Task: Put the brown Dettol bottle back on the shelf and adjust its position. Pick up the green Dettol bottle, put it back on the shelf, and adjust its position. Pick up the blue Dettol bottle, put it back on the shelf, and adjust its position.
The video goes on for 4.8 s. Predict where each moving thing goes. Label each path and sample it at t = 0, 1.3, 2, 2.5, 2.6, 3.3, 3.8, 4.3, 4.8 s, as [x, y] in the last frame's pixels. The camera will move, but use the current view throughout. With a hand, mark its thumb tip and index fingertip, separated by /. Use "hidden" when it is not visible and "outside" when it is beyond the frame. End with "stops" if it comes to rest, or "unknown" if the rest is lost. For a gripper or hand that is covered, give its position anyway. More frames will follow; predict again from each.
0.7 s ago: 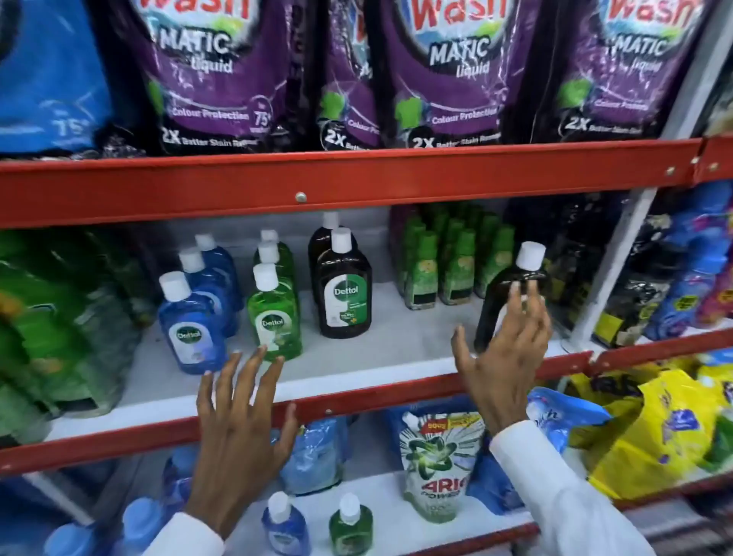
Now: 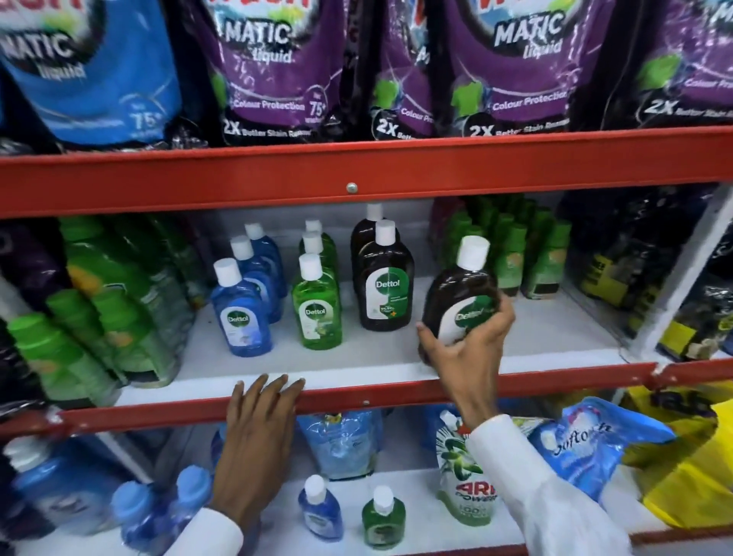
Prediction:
brown Dettol bottle: [460, 307] [404, 315] stops
green Dettol bottle: [384, 520] [376, 518] [306, 333] [308, 337] [297, 332] stops
blue Dettol bottle: [321, 511] [321, 511] [321, 511] [321, 511] [321, 511] [312, 514] [225, 368] [227, 346] [242, 342]
left hand: [282, 424]/[296, 386] [243, 432]/[248, 385] [244, 433]/[248, 388] [244, 431]/[249, 385] [242, 433]/[247, 384] [197, 438]/[196, 389] [171, 442]/[177, 394] [172, 426]/[175, 389] [224, 380]/[216, 367]
right hand: [418, 326]/[492, 289] [379, 537]/[373, 503] [308, 325]/[322, 296] [313, 344]/[331, 283] [316, 353]/[334, 287] [306, 523]/[308, 494] [210, 357]/[217, 309] [211, 336]/[221, 301] [255, 377]/[258, 358]

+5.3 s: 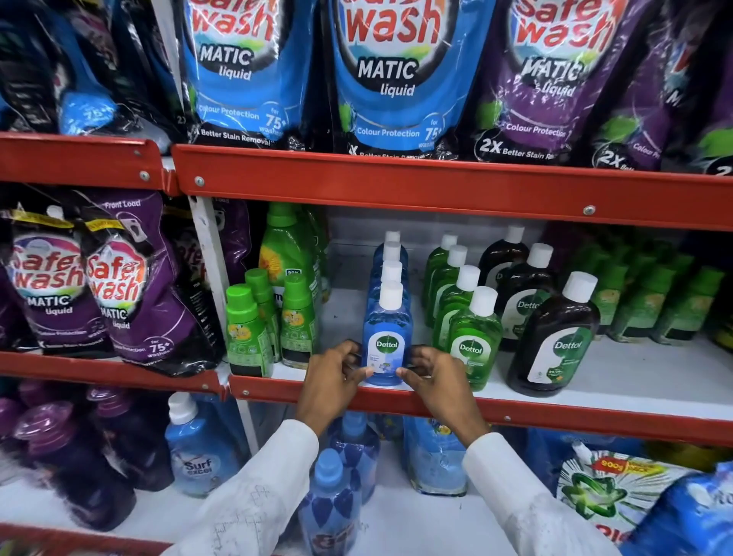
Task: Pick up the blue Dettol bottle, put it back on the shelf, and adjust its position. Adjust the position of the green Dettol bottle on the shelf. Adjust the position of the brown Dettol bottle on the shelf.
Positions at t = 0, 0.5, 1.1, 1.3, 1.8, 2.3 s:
left hand: [374, 371]/[363, 355] [374, 366]/[372, 355] [458, 369]/[447, 358] [455, 369]/[445, 360] [451, 370]/[443, 359] [482, 380]/[488, 369]
right hand: [398, 372]/[403, 354] [470, 388]/[473, 380] [479, 374]/[477, 360] [476, 372]/[475, 358] [483, 374]/[484, 357] [561, 379]/[573, 376]

